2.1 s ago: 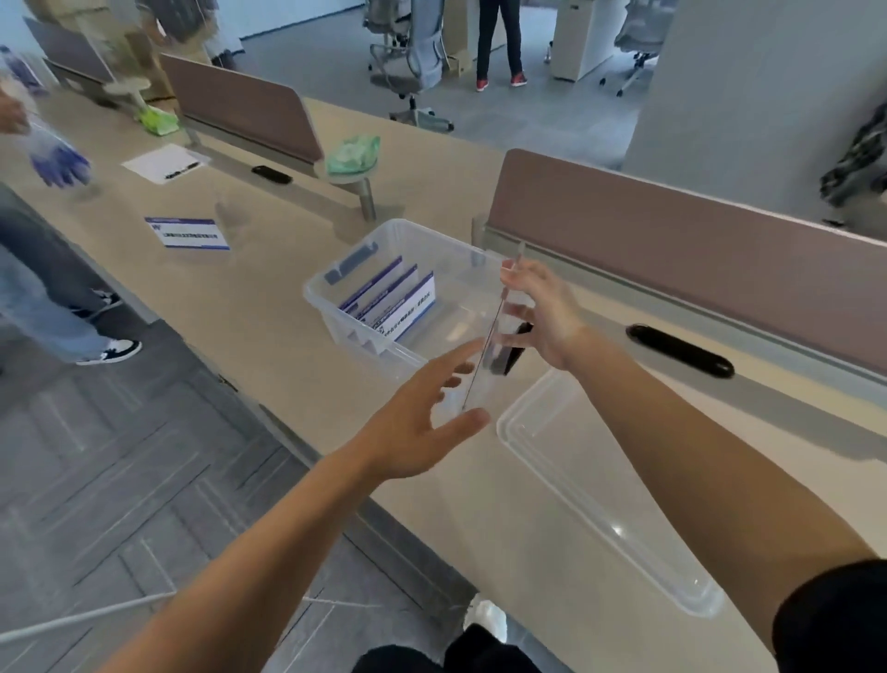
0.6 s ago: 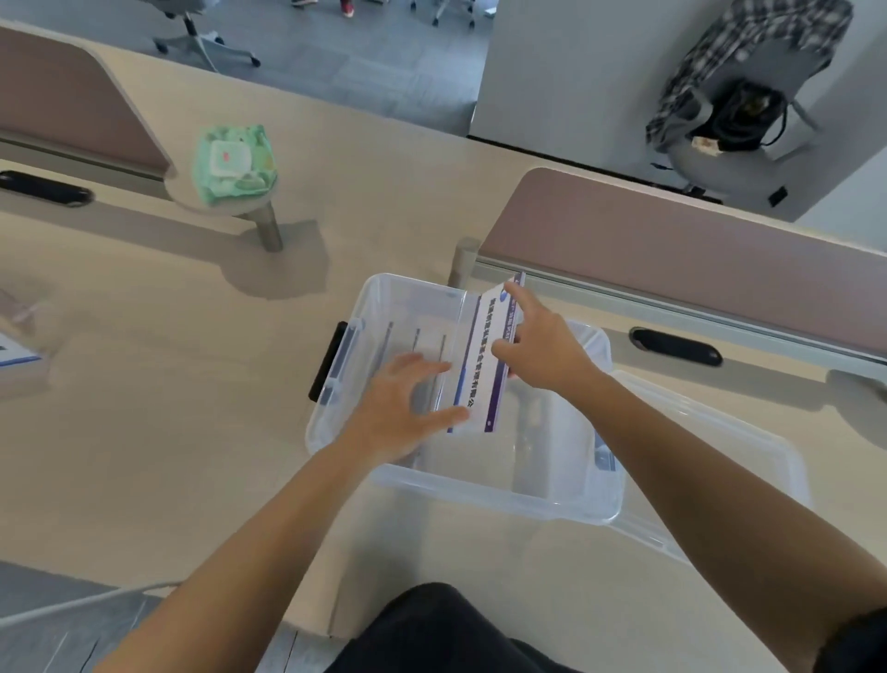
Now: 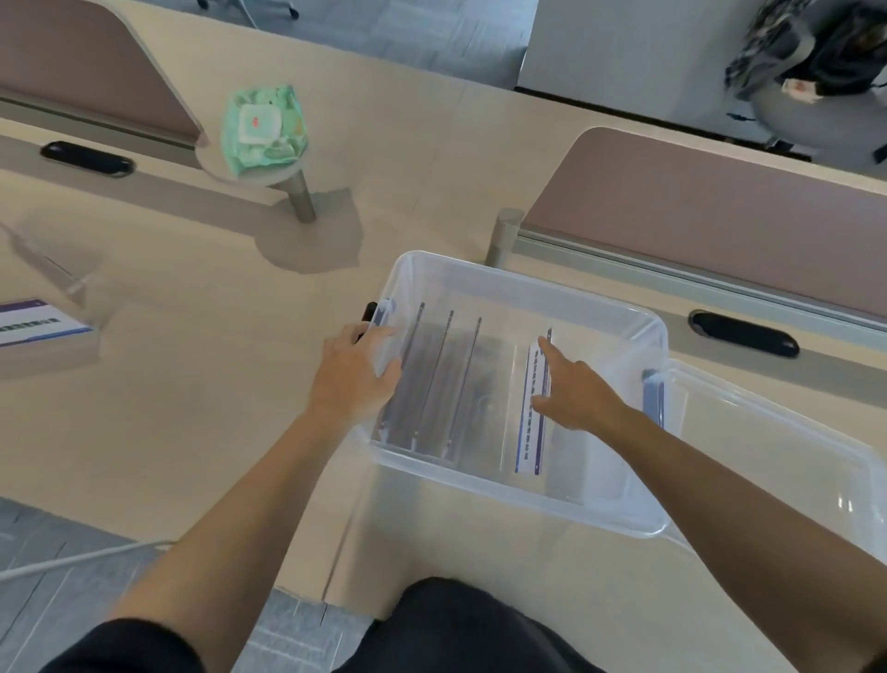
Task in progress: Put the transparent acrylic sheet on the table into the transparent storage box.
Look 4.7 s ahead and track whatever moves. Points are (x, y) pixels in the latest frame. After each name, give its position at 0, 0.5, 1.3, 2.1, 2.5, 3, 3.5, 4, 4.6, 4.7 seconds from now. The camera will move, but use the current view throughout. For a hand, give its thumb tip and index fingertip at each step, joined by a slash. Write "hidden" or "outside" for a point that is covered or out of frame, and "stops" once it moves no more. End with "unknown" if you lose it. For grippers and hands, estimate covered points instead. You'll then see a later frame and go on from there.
clear acrylic name sign: (534, 405) (520, 409) (494, 402) (492, 395) (489, 398) (492, 395) (490, 394) (479, 409) stops
left hand: (395, 360)/(392, 328) (390, 358)/(389, 319) (385, 356)/(389, 321) (386, 354)/(389, 318) (389, 354)/(389, 320) (382, 384)/(364, 344) (399, 396)/(357, 350) (350, 410)/(328, 383) (58, 612)/(59, 578) outside/(7, 606)
right hand: (531, 397)/(540, 335) (511, 423)/(526, 354) (475, 413)/(500, 351) (474, 408)/(497, 346) (476, 404)/(499, 349) (485, 405)/(517, 361) (483, 406)/(493, 373) (463, 361)/(459, 361) (189, 510)/(206, 487) (145, 529)/(166, 504)

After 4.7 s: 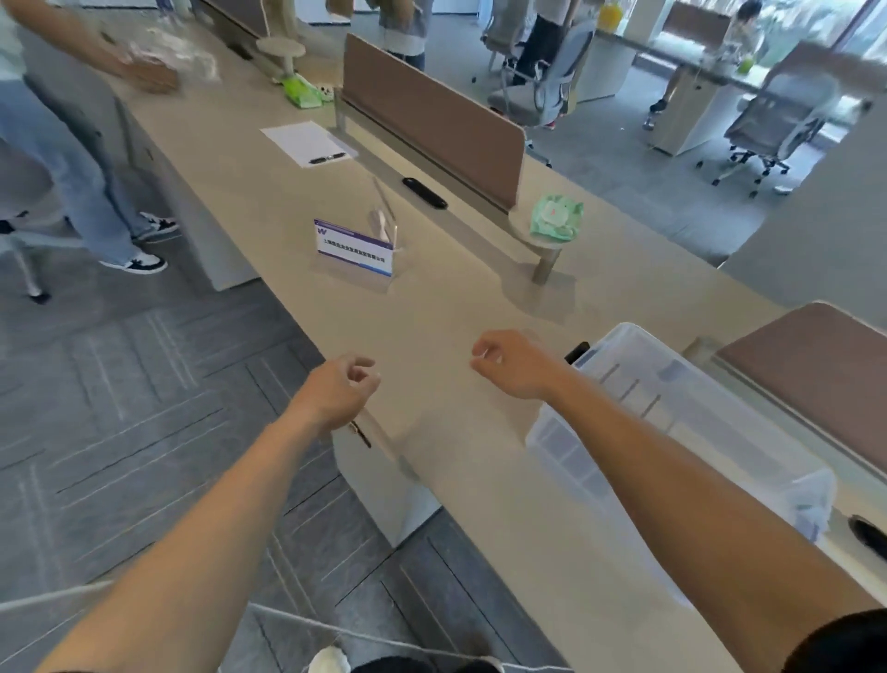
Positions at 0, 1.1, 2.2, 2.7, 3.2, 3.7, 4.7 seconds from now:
clear acrylic name sign: (353, 250) (353, 250) (478, 242) (607, 297) (655, 320) (720, 422) (751, 445)
left hand: (378, 372)/(375, 362) (324, 255)/(310, 238) (466, 230)/(449, 221) (594, 317)/(590, 281) (643, 351)/(641, 319) (704, 506)/(722, 394) (662, 429)/(672, 366)
right hand: (474, 359)/(476, 359) (397, 255)/(405, 251) (507, 242)/(510, 249) (673, 281)/(660, 283) (734, 246)/(728, 238) (767, 318)/(762, 323) (772, 398)/(770, 383)

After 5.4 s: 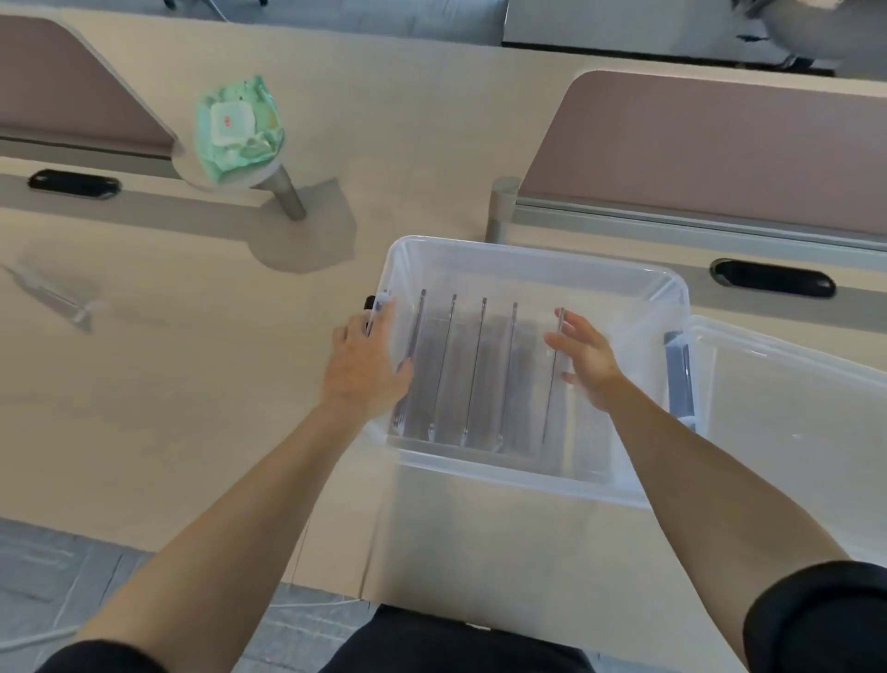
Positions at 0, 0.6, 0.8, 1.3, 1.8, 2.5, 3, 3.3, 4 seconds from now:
clear acrylic name sign: (553, 382) (555, 386) (553, 384) (547, 381) (543, 381) (541, 400) stops
left hand: (405, 357)/(386, 296) (396, 354)/(390, 300) (396, 354)/(392, 303) (396, 355)/(390, 304) (395, 354)/(390, 303) (385, 340)/(372, 305) (182, 429)/(180, 428) (81, 478)/(81, 473) (41, 334)/(18, 344)
right hand: (543, 336)/(553, 313) (545, 402)/(552, 341) (538, 400)/(547, 335) (533, 397)/(545, 333) (528, 397)/(539, 332) (511, 344)/(513, 332) (294, 373)/(305, 372) (182, 368)/(195, 371) (55, 267)/(71, 271)

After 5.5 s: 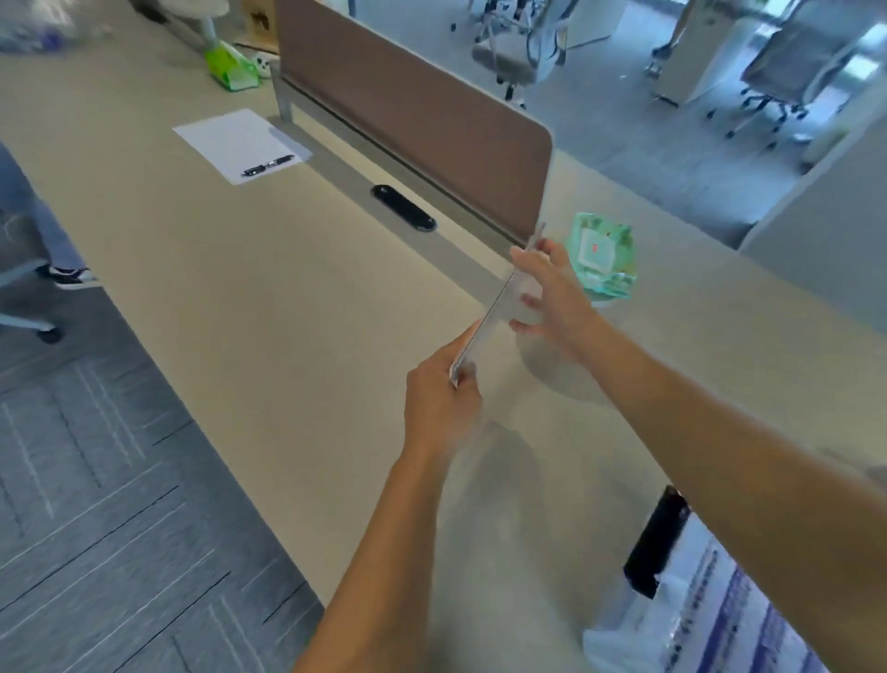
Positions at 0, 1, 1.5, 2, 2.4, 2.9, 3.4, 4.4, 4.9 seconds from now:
clear acrylic name sign: (496, 308) outside outside outside outside outside outside outside outside
left hand: (462, 361)/(480, 326) outside outside outside outside (740, 604)/(749, 561) (731, 600)/(740, 536) (727, 589)/(724, 533) (724, 587)/(723, 534)
right hand: (506, 251)/(522, 246) outside outside outside outside outside outside outside outside

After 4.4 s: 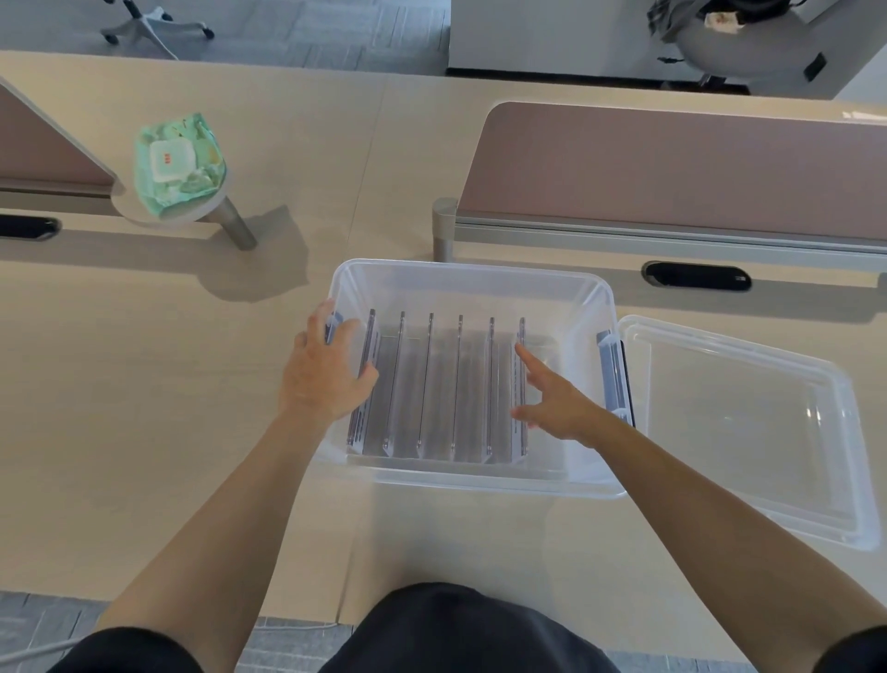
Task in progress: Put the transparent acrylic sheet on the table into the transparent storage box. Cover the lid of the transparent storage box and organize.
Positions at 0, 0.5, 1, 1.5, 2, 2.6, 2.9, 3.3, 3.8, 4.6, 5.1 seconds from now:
transparent storage box lid: (748, 427) (748, 427) (748, 427) (748, 427) (748, 427) (720, 432) (721, 441) (762, 427) (884, 423) (756, 498) (750, 492)
left hand: (368, 364)/(353, 328) (367, 363)/(353, 329) (369, 364)/(353, 328) (539, 354)/(528, 305) (719, 373)/(707, 321) (699, 395)/(690, 323) (708, 389)/(686, 334) (747, 363)/(721, 321) outside/(835, 378) (742, 598)/(697, 568) (687, 461)/(621, 449)
right hand: (509, 409)/(515, 343) (510, 410)/(516, 344) (509, 412)/(515, 345) (602, 372)/(599, 353) (795, 379)/(791, 362) (762, 398)/(764, 345) (759, 401)/(766, 353) (809, 377)/(817, 347) outside (820, 605)/(811, 582) (861, 488)/(883, 478)

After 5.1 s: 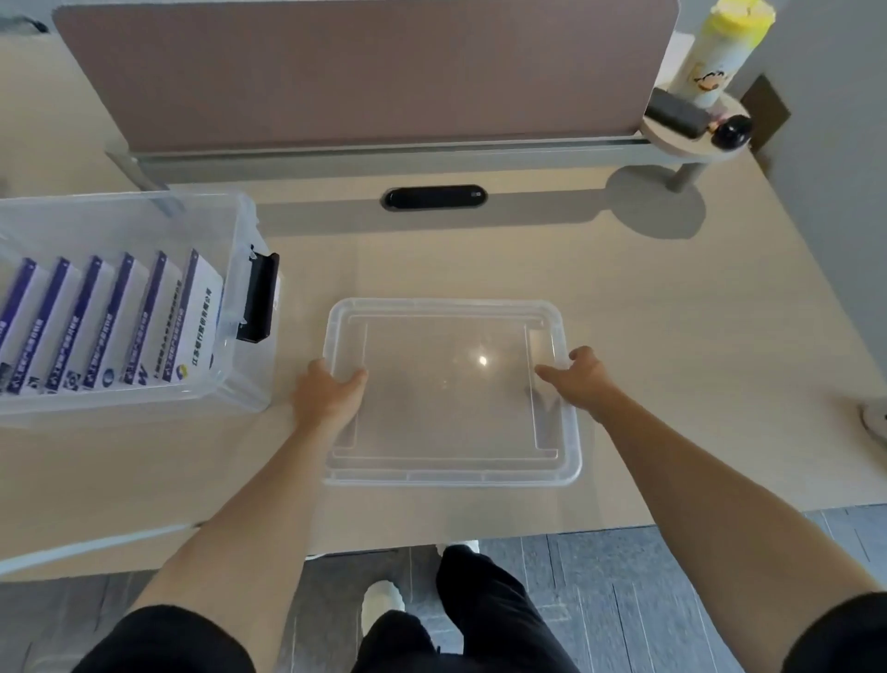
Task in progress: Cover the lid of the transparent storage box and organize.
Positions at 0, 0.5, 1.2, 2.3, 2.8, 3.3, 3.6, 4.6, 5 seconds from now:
transparent storage box lid: (450, 390) (484, 346) (268, 258) (15, 278) (78, 294) (94, 299) (82, 298) (113, 304) (109, 305)
left hand: (366, 366)/(328, 368) (374, 316)/(341, 319) (112, 222)/(13, 226) outside outside outside (25, 291)/(27, 240) outside outside
right hand: (537, 367)/(574, 357) (566, 307)/(611, 319) (412, 204)/(518, 172) (148, 223)/(198, 219) (216, 277)/(242, 245) (200, 274)/(227, 243) (81, 283)/(115, 235) (198, 255)/(268, 253) (194, 249)/(267, 277)

